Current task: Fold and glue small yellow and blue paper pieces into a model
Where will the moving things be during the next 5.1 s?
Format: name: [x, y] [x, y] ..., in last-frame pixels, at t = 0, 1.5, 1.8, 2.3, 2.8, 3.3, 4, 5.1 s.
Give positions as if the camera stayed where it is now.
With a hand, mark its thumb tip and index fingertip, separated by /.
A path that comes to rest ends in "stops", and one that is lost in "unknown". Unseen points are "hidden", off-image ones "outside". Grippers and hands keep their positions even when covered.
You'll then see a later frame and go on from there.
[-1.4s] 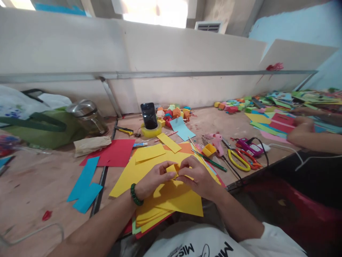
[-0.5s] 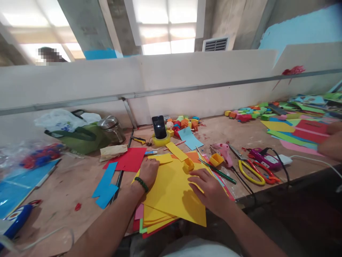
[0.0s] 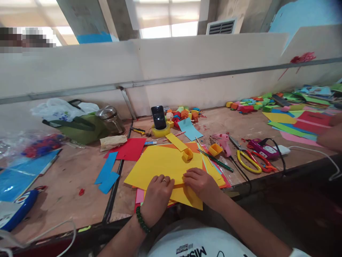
yellow paper strip: [176, 181] [173, 161] [173, 161] [172, 159] [172, 161] [174, 166] [175, 171] [180, 175]
left hand: [168, 184]/[173, 184] [162, 170]/[161, 178] [162, 172]/[160, 177] [163, 171]/[160, 172] [163, 174]/[162, 172] [165, 185]/[175, 176] [165, 178]/[163, 171] [171, 184]/[176, 180]
right hand: [185, 179]/[182, 183] [188, 164]/[194, 173] [187, 163]/[193, 172] [187, 163]/[193, 172] [187, 163]/[193, 172] [182, 168]/[178, 171] [198, 175]/[191, 177] [190, 179]/[185, 169]

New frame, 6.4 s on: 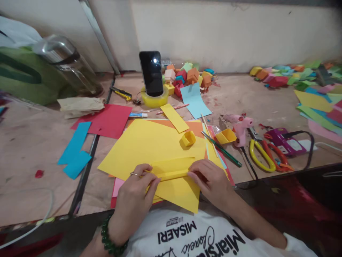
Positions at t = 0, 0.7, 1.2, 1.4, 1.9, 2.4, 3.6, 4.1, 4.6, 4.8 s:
yellow paper strip: [172, 170] [172, 168] [172, 169] [173, 170] [174, 171] [174, 173] [173, 177] [171, 174] stops
left hand: [155, 176]/[156, 183] [156, 169]/[156, 177] [155, 172]/[155, 181] [153, 173]/[160, 166] [142, 191]/[160, 182] [166, 178]/[167, 163] [166, 184]/[169, 182] [158, 180]/[159, 187] [156, 177]/[158, 187] [156, 177]/[158, 187]
right hand: [191, 171]/[191, 174] [191, 167]/[193, 174] [191, 167]/[193, 173] [192, 166]/[184, 163] [204, 178]/[191, 178] [184, 176]/[184, 165] [184, 176]/[177, 176] [184, 165]/[188, 169] stops

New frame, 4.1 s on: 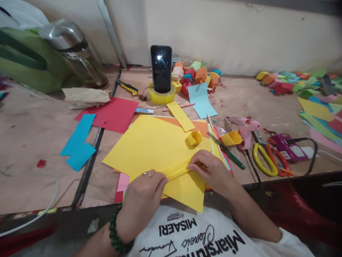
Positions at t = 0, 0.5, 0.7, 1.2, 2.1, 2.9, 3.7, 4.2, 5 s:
yellow paper strip: [176, 171] [176, 171] [176, 171] [177, 170] [177, 169] [178, 168] [189, 163] [187, 154] [179, 161]
left hand: [163, 177]/[164, 184] [161, 174]/[163, 184] [161, 174]/[162, 184] [158, 178]/[172, 166] [165, 172]/[166, 178] [161, 168]/[163, 171] [208, 165]/[195, 172] [191, 166]/[185, 172] [189, 154]/[179, 166]
right hand: [189, 164]/[193, 168] [188, 164]/[194, 168] [189, 163]/[194, 169] [194, 162]/[189, 163] [188, 166]/[186, 170] [193, 166]/[194, 167] [205, 142]/[212, 129] [198, 135]/[204, 121] [185, 142]/[188, 128]

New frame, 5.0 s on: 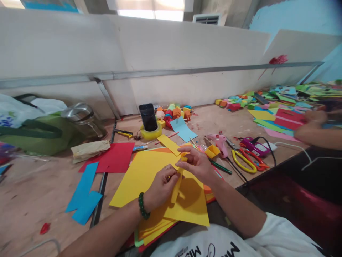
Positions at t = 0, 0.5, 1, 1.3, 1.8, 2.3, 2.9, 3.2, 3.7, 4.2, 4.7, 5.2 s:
yellow paper strip: [177, 180] [175, 182] [175, 186] [177, 184] [176, 186] [175, 186] [175, 188] [177, 190] [177, 190] [175, 186] [179, 169] [180, 183]
left hand: [182, 171]/[179, 185] [183, 169]/[181, 182] [180, 166]/[176, 180] [181, 169]/[179, 179] [184, 170]/[182, 186] [187, 173]/[186, 188] [182, 169]/[187, 187] [187, 172]/[189, 189] [186, 172]/[188, 190] [185, 171]/[186, 183] [183, 174]/[182, 180] [182, 193]/[191, 185]
right hand: [177, 163]/[177, 153] [175, 163]/[176, 156] [177, 163]/[176, 157] [178, 164]/[177, 155] [177, 163]/[178, 155] [178, 163]/[180, 155] [179, 161]/[180, 154] [177, 170]/[176, 157] [177, 170]/[176, 158] [180, 166]/[178, 154] [184, 164]/[179, 154] [183, 167]/[188, 167]

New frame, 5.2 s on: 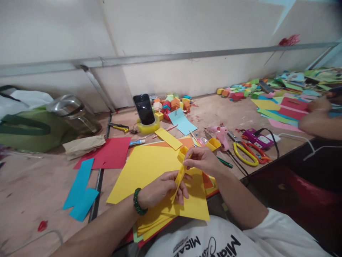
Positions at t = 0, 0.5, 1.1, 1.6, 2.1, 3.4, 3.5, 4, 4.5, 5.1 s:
yellow paper strip: [178, 180] [183, 170] [179, 185] [183, 180] [177, 179] [171, 157] [171, 156] [170, 158] [173, 154] [177, 153]
left hand: [180, 190]/[190, 181] [187, 177]/[188, 186] [188, 173]/[186, 186] [190, 175]/[188, 186] [183, 169]/[183, 183] [179, 167]/[174, 169] [179, 166]/[173, 167] [180, 165]/[174, 173] [181, 169]/[174, 171] [182, 172]/[179, 170]
right hand: [181, 164]/[186, 163] [183, 154]/[185, 142] [177, 164]/[178, 149] [178, 162]/[179, 148] [181, 156]/[181, 143] [177, 171]/[177, 174] [177, 172]/[177, 176] [182, 173]/[175, 179] [177, 170]/[180, 174] [179, 167]/[183, 173]

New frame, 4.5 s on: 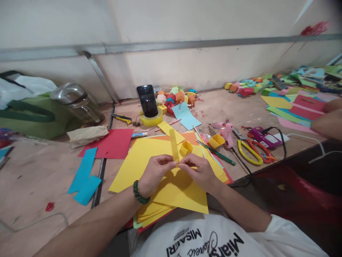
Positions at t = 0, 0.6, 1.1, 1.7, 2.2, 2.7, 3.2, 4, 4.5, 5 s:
yellow paper strip: [175, 148] [179, 147] [180, 149] [186, 153] [192, 156] [190, 158] [184, 185] [180, 185] [177, 183] [183, 148]
left hand: [182, 163]/[175, 165] [183, 166]/[181, 164] [184, 164]/[178, 158] [190, 173]/[182, 181] [185, 170]/[187, 178] [189, 171]/[188, 179] [185, 166]/[187, 170] [182, 166]/[185, 177] [186, 169]/[184, 182] [184, 165]/[185, 159]
right hand: [178, 164]/[181, 168] [180, 161]/[184, 167] [180, 163]/[185, 167] [186, 168]/[181, 162] [181, 165]/[184, 167] [182, 165]/[180, 166] [185, 173]/[175, 169] [185, 166]/[182, 169] [183, 165]/[185, 172] [190, 156]/[190, 158]

